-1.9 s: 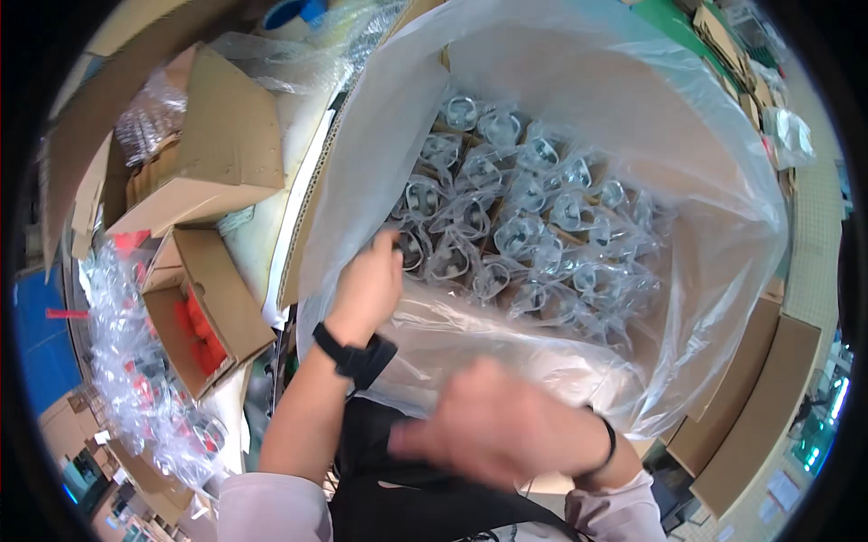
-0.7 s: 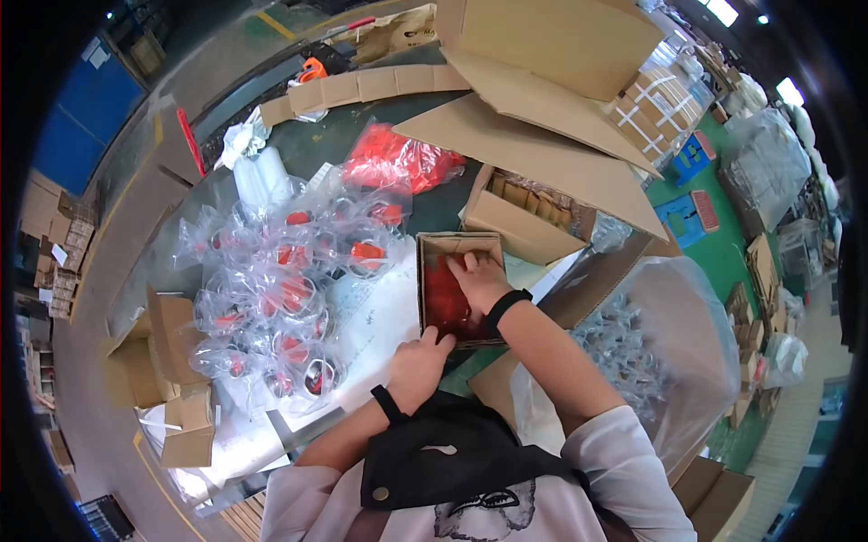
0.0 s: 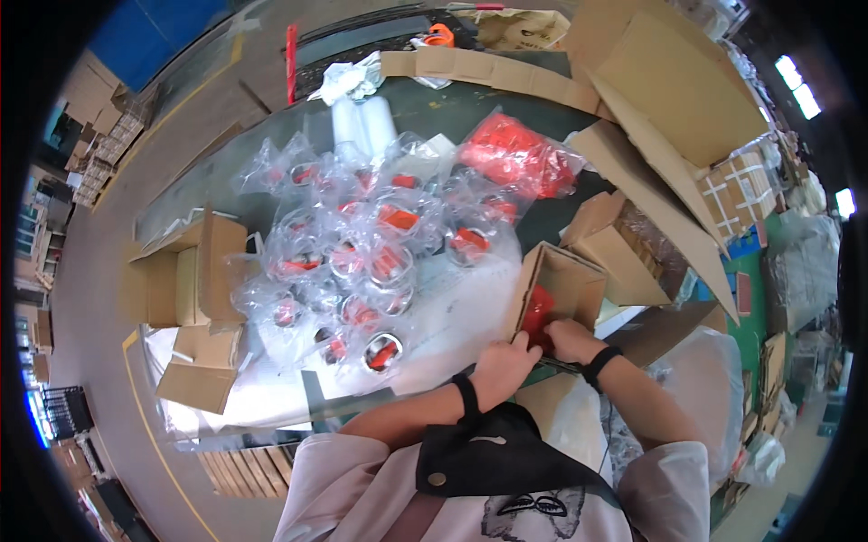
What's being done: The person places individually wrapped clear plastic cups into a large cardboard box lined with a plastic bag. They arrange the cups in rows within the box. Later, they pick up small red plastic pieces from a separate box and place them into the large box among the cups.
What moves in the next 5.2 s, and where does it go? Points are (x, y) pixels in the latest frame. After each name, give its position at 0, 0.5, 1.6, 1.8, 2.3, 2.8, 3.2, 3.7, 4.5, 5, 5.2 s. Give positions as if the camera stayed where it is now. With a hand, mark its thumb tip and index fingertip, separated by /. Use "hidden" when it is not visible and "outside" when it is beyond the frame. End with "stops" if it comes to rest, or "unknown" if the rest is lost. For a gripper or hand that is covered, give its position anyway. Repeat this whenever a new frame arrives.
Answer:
stack of red plastic packets: (538, 325) (577, 304) (555, 288) (551, 280) (598, 340) (621, 434) (622, 454) (615, 459) (614, 481) (606, 480) (606, 478)
red plastic packet: hidden hidden hidden hidden hidden hidden (622, 468) (614, 470) (603, 472) stops
red plastic packet: hidden hidden hidden hidden hidden hidden hidden hidden (632, 471) (612, 466) (601, 463)
left hand: (523, 362)/(527, 356) (565, 295)/(557, 278) (560, 288)/(570, 282) (559, 286)/(564, 277) (604, 337)/(613, 336) (627, 434)/(625, 431) (626, 455)/(624, 448) (621, 460)/(616, 458) (620, 481)/(616, 483) (612, 482)/(607, 483) (612, 481)/(607, 477)
right hand: (551, 347)/(549, 341) (573, 313)/(570, 292) (573, 293)/(567, 276) (566, 290)/(578, 270) (552, 461)/(547, 462) (548, 445)/(548, 442) (621, 466)/(614, 466) (605, 486)/(603, 485) (634, 475)/(631, 473) (611, 471)/(612, 467) (601, 472)/(602, 470)

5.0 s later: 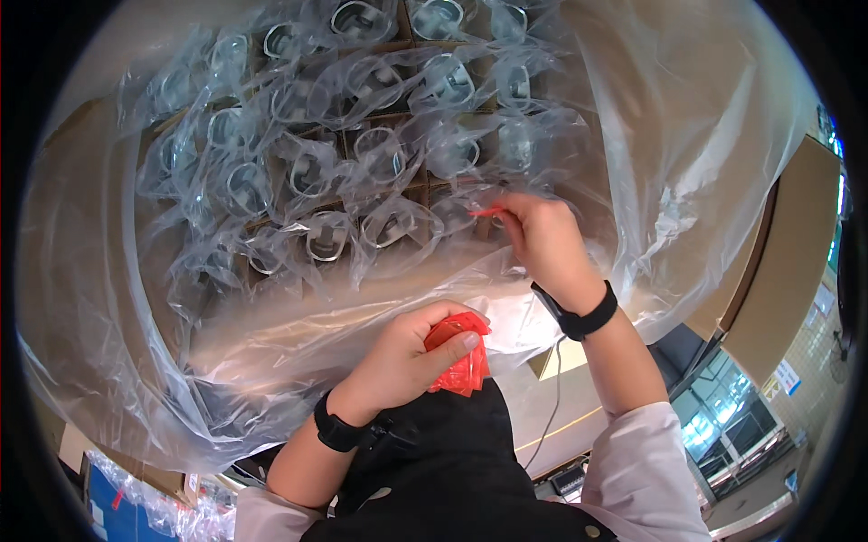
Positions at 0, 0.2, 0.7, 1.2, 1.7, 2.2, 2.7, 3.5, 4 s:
stack of red plastic packets: (458, 352) (455, 347) (430, 348) (364, 377) (366, 369) (324, 378) (309, 403) (244, 402) (238, 398)
red plastic packet: (488, 211) (469, 225) hidden hidden hidden hidden hidden hidden hidden
red plastic packet: hidden hidden (436, 309) (399, 248) (382, 244) (382, 244) (382, 244) hidden hidden
red plastic packet: hidden hidden hidden hidden hidden (401, 325) (326, 233) stops
red plastic packet: hidden hidden hidden hidden hidden hidden hidden (291, 363) (206, 281)
left hand: (479, 339)/(483, 328) (474, 335)/(470, 314) (444, 331)/(450, 311) (377, 360)/(383, 342) (369, 354)/(378, 324) (316, 370)/(325, 341) (326, 388)/(329, 369) (258, 403)/(255, 370) (235, 389)/(237, 377)
right hand: (499, 222)/(491, 213) (489, 236)/(489, 226) (459, 314)/(450, 299) (429, 246)/(418, 241) (382, 367)/(393, 344) (375, 343)/(343, 321) (308, 385)/(295, 371) (240, 365)/(240, 351) (208, 357)/(199, 328)

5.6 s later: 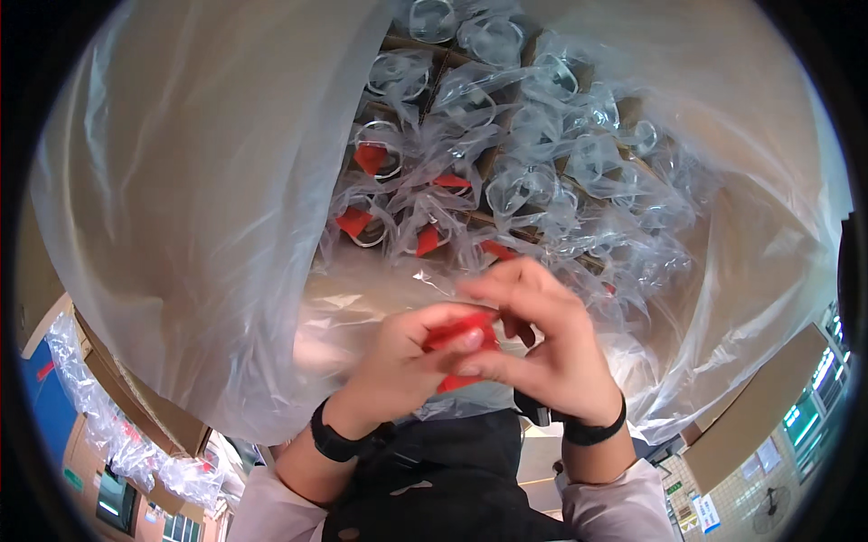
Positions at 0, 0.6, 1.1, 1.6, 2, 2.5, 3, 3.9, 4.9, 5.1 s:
stack of red plastic packets: (458, 346) (485, 309) (525, 328) (553, 332) (582, 328) (608, 322) (615, 312) (618, 297) (630, 281) (606, 259)
red plastic packet: hidden (581, 238) (518, 192) stops
red plastic packet: hidden hidden (634, 267) (573, 232) (570, 224) stops
red plastic packet: hidden hidden hidden hidden hidden (612, 311) (634, 250) stops
red plastic packet: hidden hidden hidden hidden hidden hidden hidden (662, 303) (678, 216) (678, 216)
red plastic packet: hidden hidden hidden hidden hidden hidden hidden hidden (609, 278) (660, 234)
left hand: (473, 336)/(488, 313) (496, 295)/(498, 291) (549, 309)/(545, 299) (572, 323)/(572, 308) (593, 330)/(594, 303) (617, 321)/(613, 306) (625, 307)/(621, 288) (629, 299)/(622, 280) (650, 285)/(640, 269) (631, 254)/(620, 264)
right hand: (474, 340)/(468, 292) (599, 255)/(594, 226) (634, 274)/(638, 258) (585, 240)/(583, 232) (610, 302)/(612, 287) (638, 322)/(637, 321) (650, 295)/(648, 288) (677, 315)/(682, 311) (654, 304)/(653, 292) (682, 258)/(677, 253)

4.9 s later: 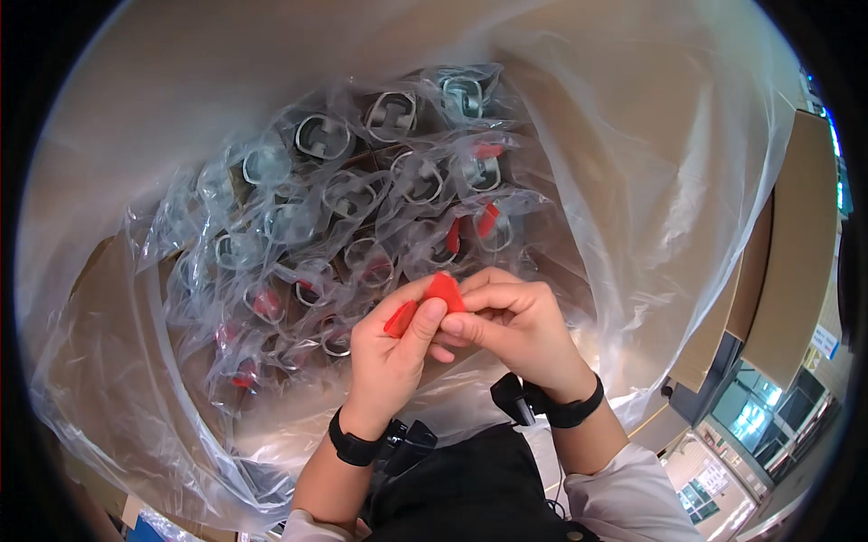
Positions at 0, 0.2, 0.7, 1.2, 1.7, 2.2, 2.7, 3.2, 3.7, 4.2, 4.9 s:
stack of red plastic packets: (411, 312) (356, 319) hidden hidden hidden hidden hidden hidden hidden hidden hidden
red plastic packet: (443, 291) (480, 192) (417, 188) (417, 188) (417, 188) (417, 188) (417, 188) (417, 188) hidden hidden hidden
red plastic packet: hidden hidden (379, 262) (337, 194) (337, 194) (337, 194) (337, 194) (337, 194) (337, 194) hidden hidden
left hand: (433, 301)/(439, 275) (376, 294)/(404, 294) (273, 319)/(397, 301) (353, 296)/(375, 282) (498, 314)/(500, 297) (502, 316)/(502, 300) (492, 324)/(493, 303) (433, 340)/(436, 314) (319, 234)/(297, 222) (333, 337)/(329, 310) (232, 495)/(196, 473)
right hand: (451, 320)/(447, 303) (470, 226)/(470, 220) (384, 276)/(370, 260) (536, 220)/(535, 213) (486, 221)/(493, 222) (514, 232)/(515, 231) (487, 231)/(493, 229) (512, 225)/(502, 213) (369, 169)/(373, 161) (377, 193)/(372, 184) (267, 541)/(236, 518)

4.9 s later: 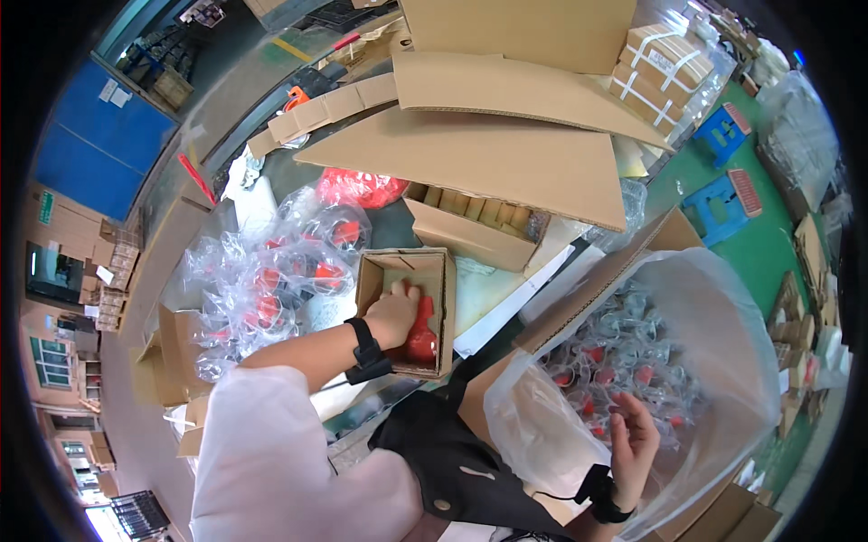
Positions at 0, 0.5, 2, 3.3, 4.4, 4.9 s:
stack of red plastic packets: hidden (387, 323) (398, 399) hidden hidden outside
left hand: (399, 332)/(412, 289) (374, 327)/(380, 312) (412, 390)/(429, 382) (389, 540)/(400, 539) outside outside
right hand: (616, 418)/(621, 397) (517, 390)/(515, 370) (408, 388)/(394, 370) outside/(390, 537) outside (427, 449)/(435, 442)

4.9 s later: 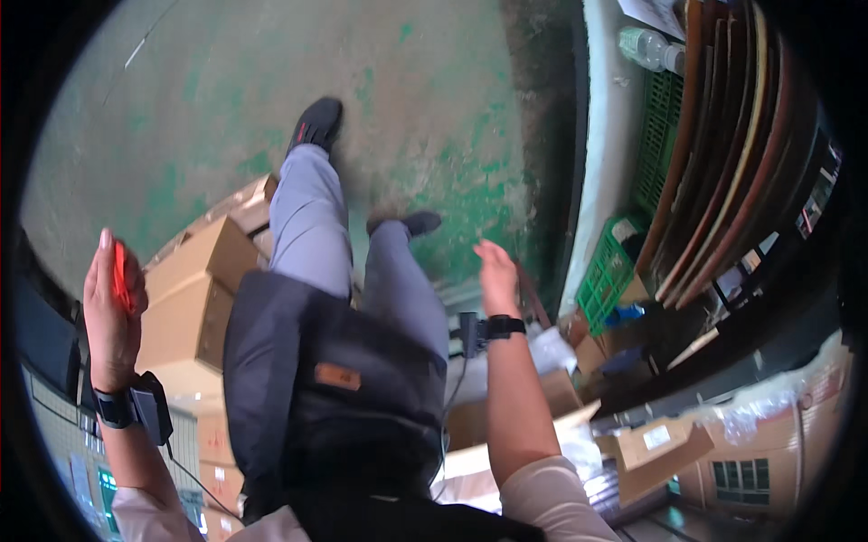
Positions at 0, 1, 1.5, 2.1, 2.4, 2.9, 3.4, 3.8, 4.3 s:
stack of red plastic packets: (122, 278) hidden hidden (469, 139) (531, 210) (626, 357) (670, 463) (672, 437) (674, 435)
right hand: (483, 246)/(481, 245) (569, 217)/(571, 221) (555, 228)/(556, 230) (467, 143)/(466, 138) (524, 198)/(510, 194) (625, 519)/(637, 508) (664, 461)/(672, 450) (654, 385)/(656, 378) (642, 407)/(646, 397)

